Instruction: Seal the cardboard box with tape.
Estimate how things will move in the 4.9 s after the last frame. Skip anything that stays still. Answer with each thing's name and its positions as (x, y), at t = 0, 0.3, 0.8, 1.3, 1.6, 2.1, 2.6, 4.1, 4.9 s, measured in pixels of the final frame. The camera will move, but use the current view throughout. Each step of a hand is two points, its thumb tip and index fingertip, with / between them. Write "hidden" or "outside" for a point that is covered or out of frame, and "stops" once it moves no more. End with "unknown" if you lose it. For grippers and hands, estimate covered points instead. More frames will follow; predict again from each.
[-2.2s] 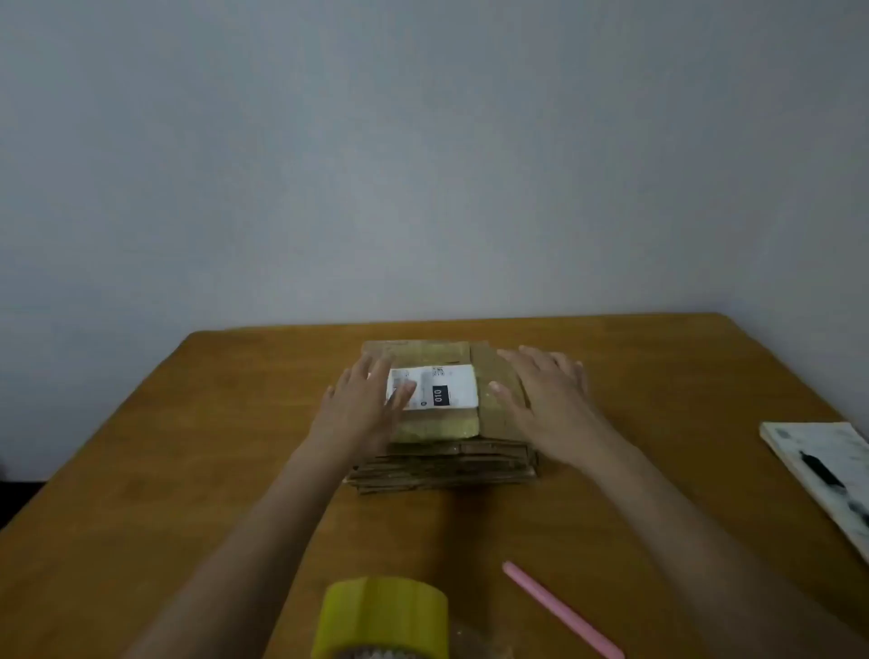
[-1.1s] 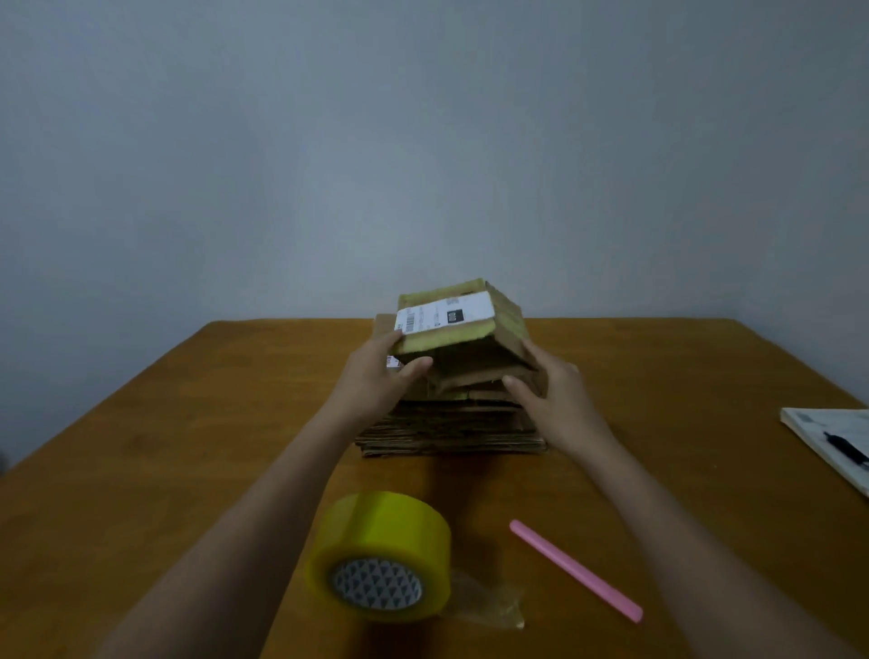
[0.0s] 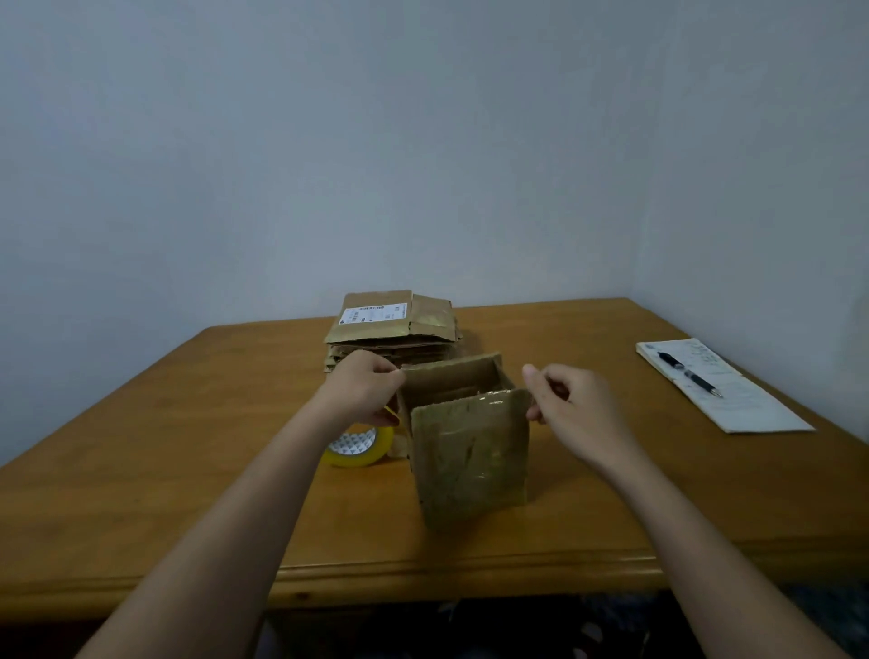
small cardboard box: (466, 438) (470, 435) (466, 439) (464, 442) (462, 437) (456, 436) (471, 466) (453, 437) (439, 444)
yellow tape roll: (356, 440) (356, 440) (356, 440) (356, 440) (356, 440) (356, 440) (356, 440) (356, 440) (348, 377)
left hand: (406, 366)/(408, 387) (430, 401)/(421, 379) (427, 415)/(418, 436) (424, 408)/(418, 366) (422, 404)/(428, 386) (417, 405)/(424, 388) (428, 427)/(435, 414) (411, 416)/(414, 399) (324, 377)/(312, 340)
right hand: (524, 367)/(527, 404) (510, 415)/(499, 393) (509, 400)/(505, 424) (507, 392)/(496, 368) (501, 379)/(492, 389) (492, 375)/(490, 398) (503, 388)/(500, 416) (473, 397)/(474, 398) (407, 404)/(402, 396)

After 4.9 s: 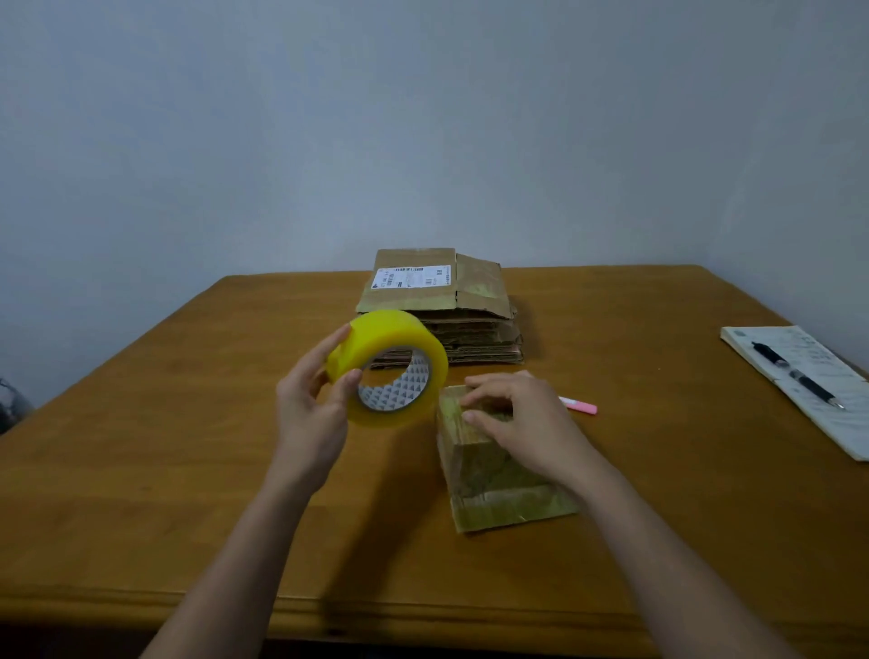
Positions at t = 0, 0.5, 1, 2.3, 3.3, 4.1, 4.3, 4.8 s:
yellow tape roll: (388, 368) (329, 350) (380, 317) (542, 359) (548, 357) (494, 372) (487, 377) (464, 383)
left hand: (360, 370)/(346, 323) (302, 348)/(275, 307) (336, 326)/(319, 282) (470, 354)/(480, 307) (482, 383)/(466, 326) (431, 377)/(423, 316) (429, 380)/(419, 317) (411, 380)/(406, 319)
right hand: (462, 409)/(455, 396) (445, 424)/(455, 408) (485, 365)/(481, 350) (600, 357)/(598, 375) (572, 401)/(569, 399) (537, 430)/(535, 388) (529, 425)/(526, 383) (528, 436)/(513, 394)

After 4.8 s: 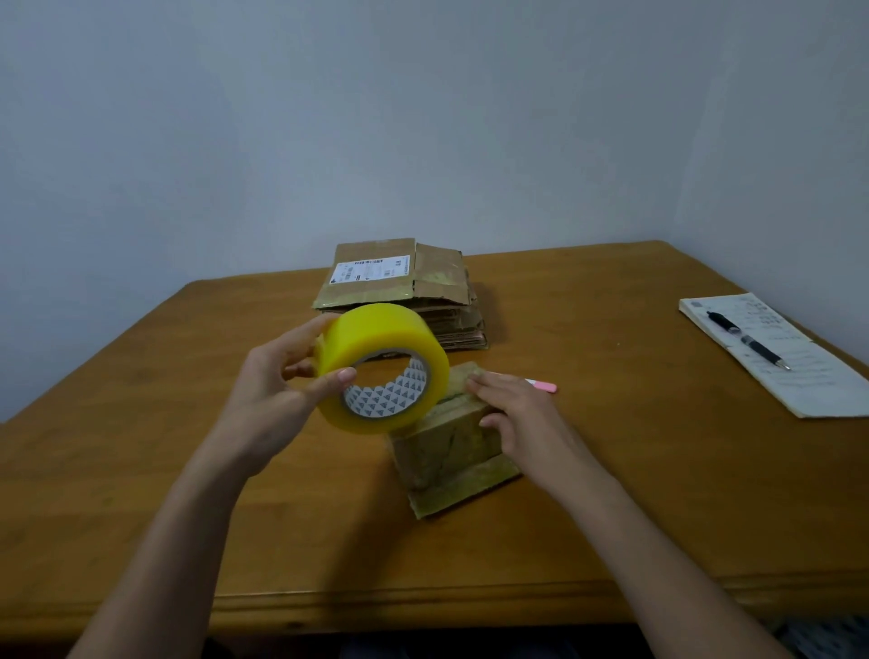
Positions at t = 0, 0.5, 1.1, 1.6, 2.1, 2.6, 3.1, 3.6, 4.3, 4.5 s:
small cardboard box: (452, 439) (446, 433) (453, 418) (455, 416) (452, 412) (448, 408) (459, 399) (457, 393) (460, 387) (460, 386)
yellow tape roll: (382, 368) (334, 398) (362, 374) (347, 404) (348, 398) (337, 434) (345, 431) (339, 443) (344, 448) (344, 448)
left hand: (352, 371)/(344, 311) (309, 393)/(301, 333) (341, 367)/(325, 306) (325, 395)/(315, 340) (346, 389)/(332, 329) (337, 401)/(331, 364) (370, 381)/(364, 366) (367, 385)/(357, 383) (384, 379)/(377, 390) (380, 379)/(376, 389)
right hand: (483, 418)/(467, 378) (502, 422)/(464, 382) (460, 406)/(455, 349) (475, 404)/(456, 356) (428, 412)/(433, 355) (416, 407)/(437, 356) (428, 398)/(437, 367) (437, 396)/(435, 365) (433, 377)/(437, 354) (422, 377)/(436, 356)

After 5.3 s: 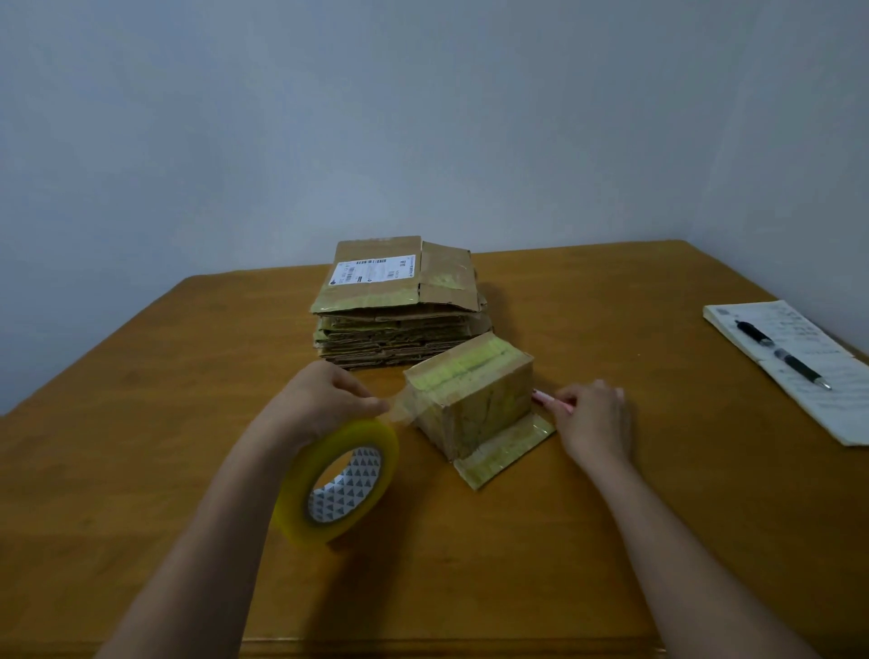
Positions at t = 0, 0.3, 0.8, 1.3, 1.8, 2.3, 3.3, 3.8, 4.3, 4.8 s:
small cardboard box: (472, 399) (472, 399) (472, 399) (472, 399) (472, 399) (461, 402) (459, 403) (444, 398) (442, 400) (450, 397)
pink utility knife: (557, 404) (577, 368) (500, 335) (454, 348) (473, 355) (462, 392) (460, 402) (473, 402) (478, 385) (555, 370)
left hand: (392, 398)/(384, 409) (393, 396)/(387, 407) (376, 396)/(376, 404) (377, 393)/(376, 401) (376, 393)/(378, 400) (371, 392)/(373, 402) (367, 395)/(366, 407) (361, 395)/(361, 406) (351, 395)/(351, 410) (357, 393)/(357, 406)
right hand: (552, 396)/(559, 389) (602, 388)/(603, 377) (501, 369)/(483, 373) (477, 372)/(469, 400) (461, 373)/(460, 332) (437, 372)/(426, 362) (424, 400)/(424, 403) (432, 403)/(434, 403) (442, 379)/(443, 385) (529, 359)/(526, 356)

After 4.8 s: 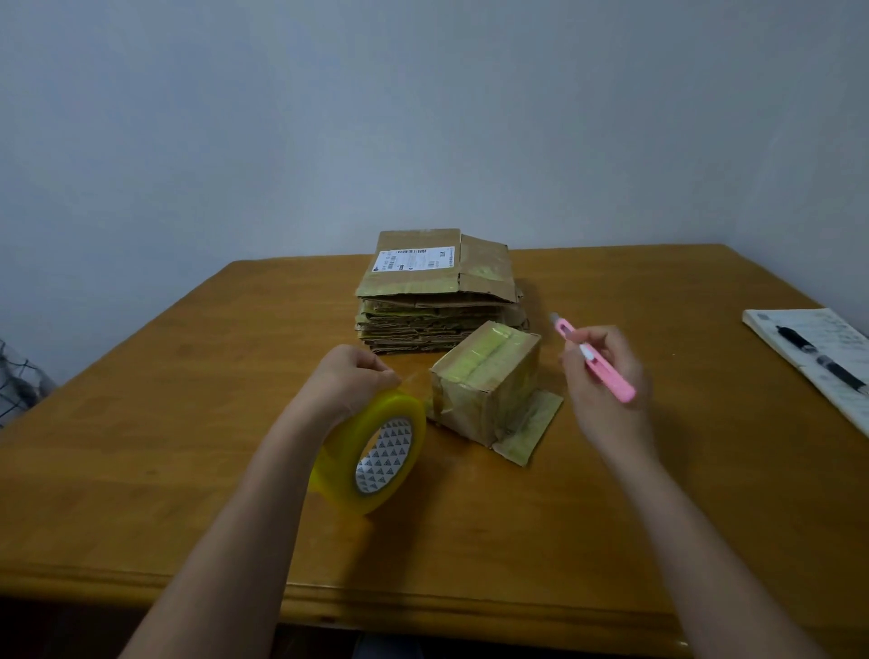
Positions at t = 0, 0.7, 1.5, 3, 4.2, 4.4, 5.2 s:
yellow tape roll: (371, 451) (370, 456) (310, 424) (303, 401) stops
pink utility knife: (593, 359) (559, 429) stops
left hand: (401, 370)/(400, 382) (403, 377)/(409, 388) (297, 429)/(284, 381) (381, 375)/(423, 339) (449, 412)/(472, 372) (430, 384)/(430, 375) (433, 371)/(439, 387)
right hand: (569, 347)/(565, 344) (438, 388)/(438, 376) (347, 377)/(354, 398) (430, 407)/(438, 406) (471, 411)/(487, 387) (531, 340)/(526, 329) (524, 364)/(517, 365)

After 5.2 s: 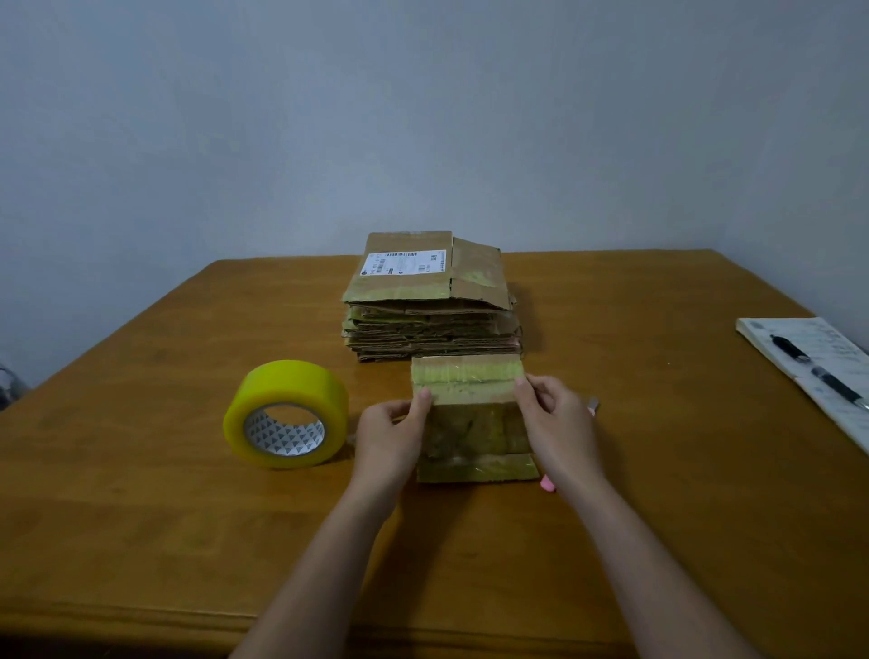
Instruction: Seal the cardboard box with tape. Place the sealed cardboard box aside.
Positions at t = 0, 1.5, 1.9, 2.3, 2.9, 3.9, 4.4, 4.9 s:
small cardboard box: (471, 412) (472, 414) (472, 414) (471, 409) (468, 411) (548, 345) (619, 306) (628, 305)
left hand: (424, 383)/(429, 399) (439, 376)/(427, 400) (428, 373)/(427, 398) (417, 381)/(423, 392) (416, 407)/(431, 424) (490, 344)/(498, 320) (562, 324)/(561, 303) (538, 299)/(543, 273)
right hand: (519, 377)/(511, 377) (479, 380)/(518, 391) (522, 364)/(523, 398) (520, 374)/(521, 402) (522, 381)/(522, 399) (608, 361)/(614, 320) (664, 348)/(676, 319) (616, 335)/(648, 321)

